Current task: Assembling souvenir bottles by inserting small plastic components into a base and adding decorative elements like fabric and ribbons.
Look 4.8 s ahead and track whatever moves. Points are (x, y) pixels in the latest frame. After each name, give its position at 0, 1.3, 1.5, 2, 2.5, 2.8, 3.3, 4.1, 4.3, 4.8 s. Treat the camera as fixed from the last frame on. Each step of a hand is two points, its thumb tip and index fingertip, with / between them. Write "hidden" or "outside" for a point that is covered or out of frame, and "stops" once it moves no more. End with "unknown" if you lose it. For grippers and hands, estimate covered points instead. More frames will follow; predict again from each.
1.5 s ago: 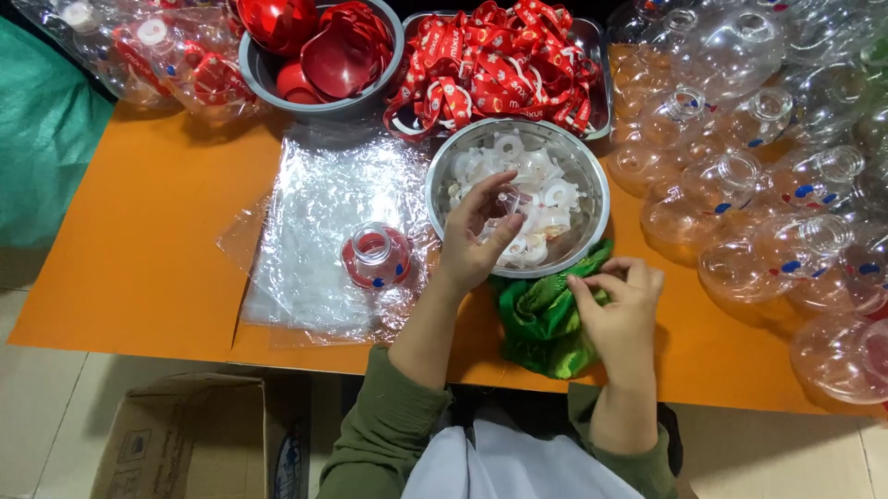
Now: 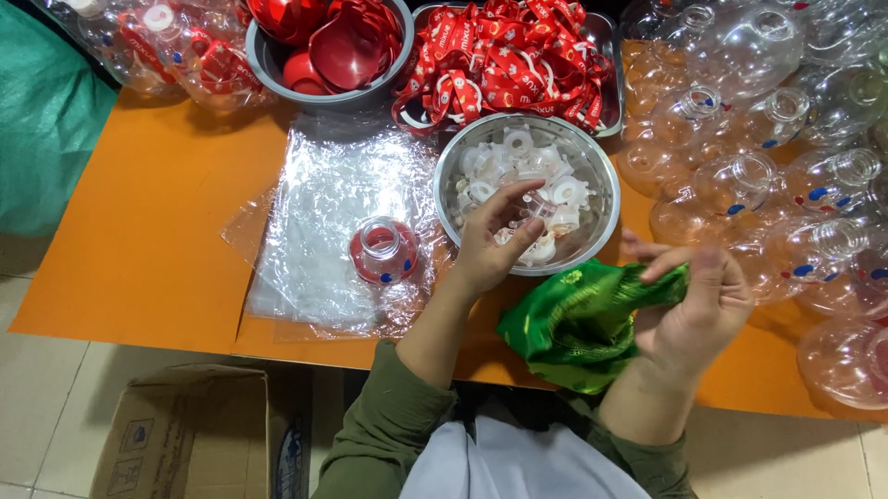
green cloth with gold pattern: (583, 324) (546, 328) (544, 325) (537, 323) (536, 324) (533, 327) (537, 326) (550, 336) (543, 334) (540, 330)
clear plastic bottle cap: (536, 211) (566, 227) (571, 224) (562, 219) (547, 219) (537, 215) (533, 220) (565, 242) (566, 228) (554, 218)
left hand: (541, 223)/(543, 186) (572, 251)/(576, 201) (572, 252)/(573, 198) (562, 234)/(561, 176) (537, 221)/(552, 182) (521, 220)/(537, 178) (524, 216)/(538, 182) (555, 261)/(574, 217) (573, 271)/(560, 194) (556, 246)/(546, 192)
right hand: (712, 249)/(672, 272) (593, 228)/(586, 236) (578, 232)/(578, 249) (573, 253)/(576, 236) (558, 246)/(532, 231) (557, 259)/(530, 240) (553, 255)/(526, 247) (586, 249)/(572, 252) (575, 238)/(577, 236) (574, 263)/(568, 239)

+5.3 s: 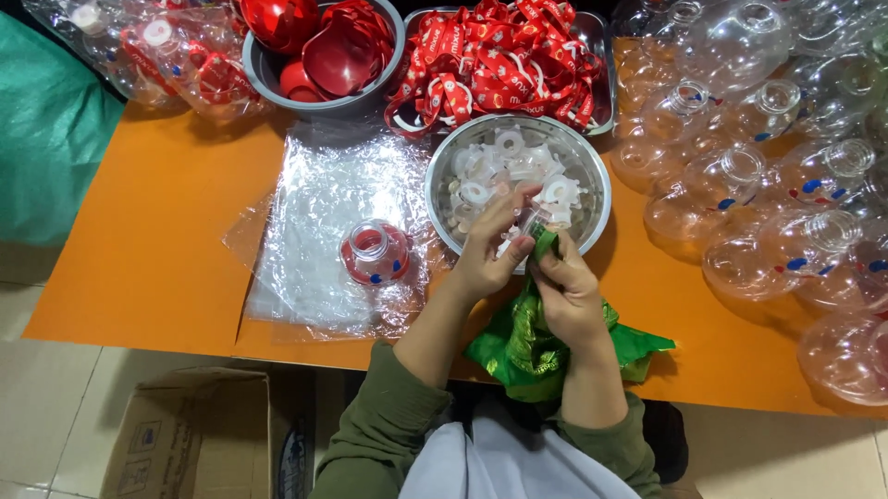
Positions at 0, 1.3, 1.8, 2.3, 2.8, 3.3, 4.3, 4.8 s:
clear plastic bottle cap: (534, 223) (515, 245) (520, 241) (521, 241) (520, 252) (535, 242) (519, 230) (526, 222)
left hand: (536, 239)/(537, 191) (506, 224)/(523, 252) (505, 225)/(541, 218) (506, 233)/(538, 215) (509, 242)/(543, 208) (548, 257)/(540, 187) (525, 231)/(525, 223) (513, 227)/(523, 232)
right hand: (527, 256)/(514, 245) (519, 243)/(519, 249) (522, 242)/(530, 253) (530, 240)/(531, 245) (536, 238)/(533, 252) (558, 238)/(555, 255) (524, 234)/(528, 238) (521, 241)/(523, 249)

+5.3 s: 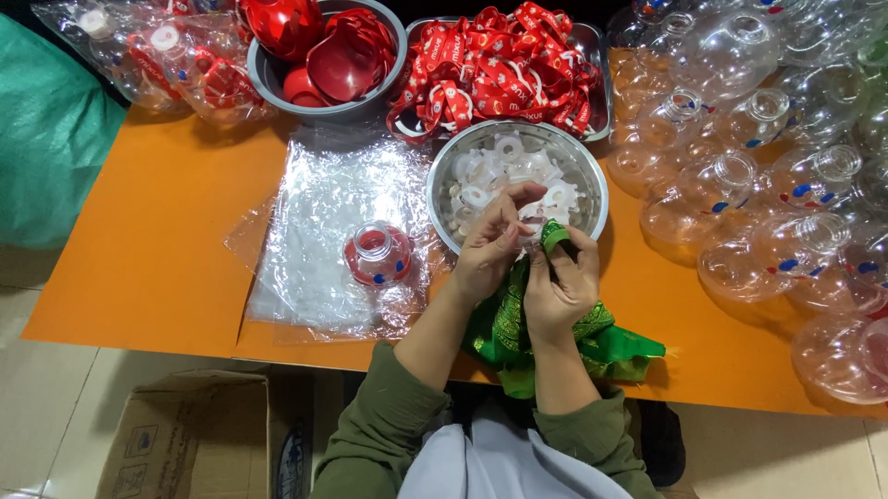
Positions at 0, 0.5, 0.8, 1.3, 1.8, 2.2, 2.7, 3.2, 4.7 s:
clear plastic bottle cap: (530, 230) (525, 229) (526, 227) (517, 227) (500, 232) (504, 244) (500, 258) (490, 250) (502, 236)
left hand: (515, 225)/(531, 236) (536, 237)/(535, 194) (541, 243)/(540, 196) (534, 234)/(529, 175) (502, 235)/(516, 167) (497, 255)/(531, 183) (509, 251)/(562, 202) (494, 241)/(523, 184) (478, 205)/(523, 220)
right hand: (537, 237)/(539, 241) (534, 233)/(535, 250) (540, 232)/(540, 235) (533, 238)/(526, 238) (525, 244)/(519, 239) (517, 242)/(523, 230) (517, 246)/(508, 239) (502, 246)/(497, 245) (510, 254)/(514, 260)

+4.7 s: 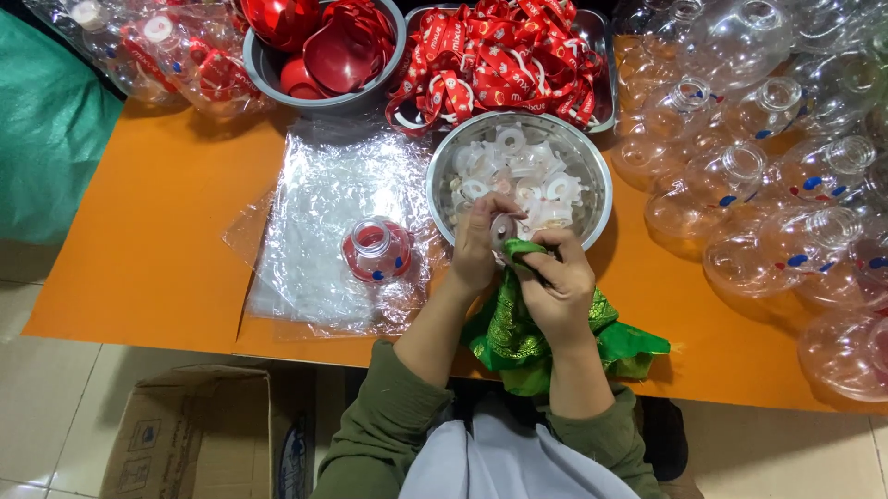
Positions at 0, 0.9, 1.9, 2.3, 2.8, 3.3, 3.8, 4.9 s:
green cloth with gold pattern: (524, 330) (527, 327) (531, 320) (534, 326) (530, 320) (535, 312) (525, 322) (539, 320)
clear plastic bottle cap: (502, 231) (498, 232) (498, 230) (491, 230) (492, 230) (494, 188) (512, 214) (490, 182)
left hand: (477, 200)/(524, 215) (482, 194)/(515, 217) (498, 198)/(518, 222) (480, 190)/(512, 218) (483, 195)/(513, 219) (463, 186)/(491, 167) (499, 227)/(494, 211) (465, 181)/(471, 188)
right hand: (510, 250)/(514, 256) (530, 268)/(503, 256) (523, 248)/(492, 246) (522, 251)/(489, 262) (524, 256)/(504, 260) (556, 243)/(542, 230) (508, 254)/(500, 242) (520, 339)/(513, 321)

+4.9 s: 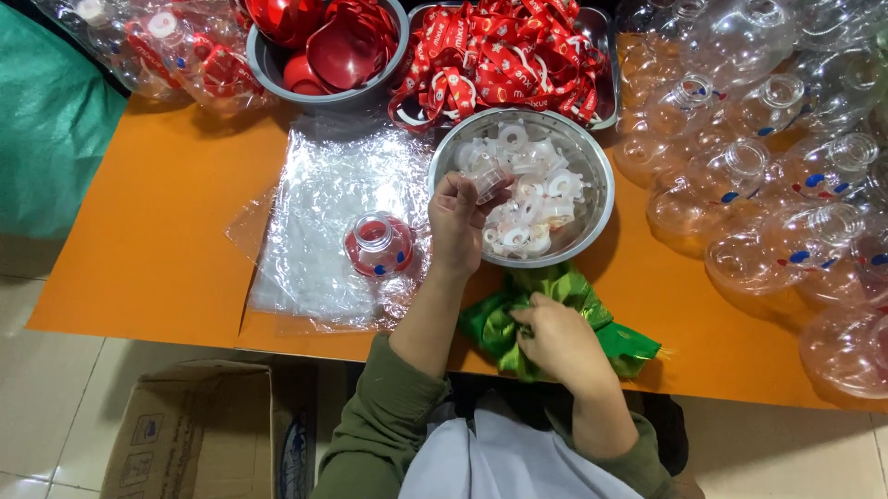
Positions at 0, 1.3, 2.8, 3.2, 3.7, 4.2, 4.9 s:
clear plastic bottle cap: (490, 182) (473, 176) (491, 199) (496, 201) (514, 185) (518, 192) (515, 193)
small translucent plastic plug: hidden hidden (528, 204) (501, 209) (517, 199) stops
left hand: (465, 181)/(471, 188) (446, 176)/(469, 158) (469, 176)/(489, 195) (476, 177)/(491, 191) (515, 214)/(503, 157) (517, 213)/(505, 162) (517, 203)/(512, 173)
right hand: (520, 338)/(512, 319) (504, 193)/(501, 180) (526, 201)/(537, 194) (499, 206)/(507, 201) (523, 191)/(528, 186) (522, 200)/(526, 196) (516, 199)/(522, 200)

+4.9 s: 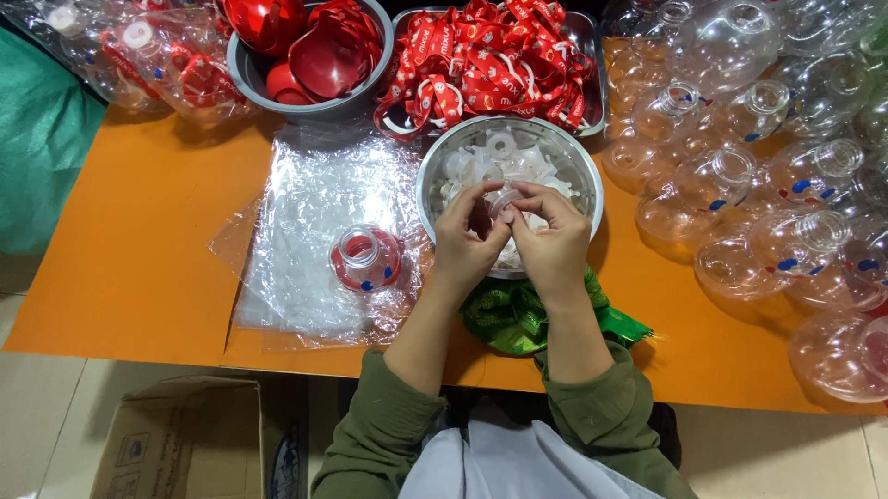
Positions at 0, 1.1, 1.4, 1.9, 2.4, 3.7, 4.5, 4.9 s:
clear plastic bottle cap: (505, 202) (505, 202) (505, 202) (501, 201) (504, 206) (484, 196) (476, 187) (475, 187)
small translucent plastic plug: (508, 212) (502, 210) (503, 211) (500, 208) (504, 211) (491, 199) (484, 193) (479, 192)
left hand: (507, 212)/(501, 183) (498, 213)/(502, 175) (498, 213)/(508, 179) (498, 213)/(502, 174) (500, 217)/(510, 175) (492, 204)/(478, 165) (480, 200)/(455, 182) (482, 197)/(453, 181)
right hand: (506, 208)/(512, 209) (505, 209)/(514, 192) (505, 211)/(507, 211) (501, 205)/(502, 208) (501, 208)/(505, 207) (497, 197)/(499, 198) (491, 198)/(489, 191) (489, 202)/(488, 187)

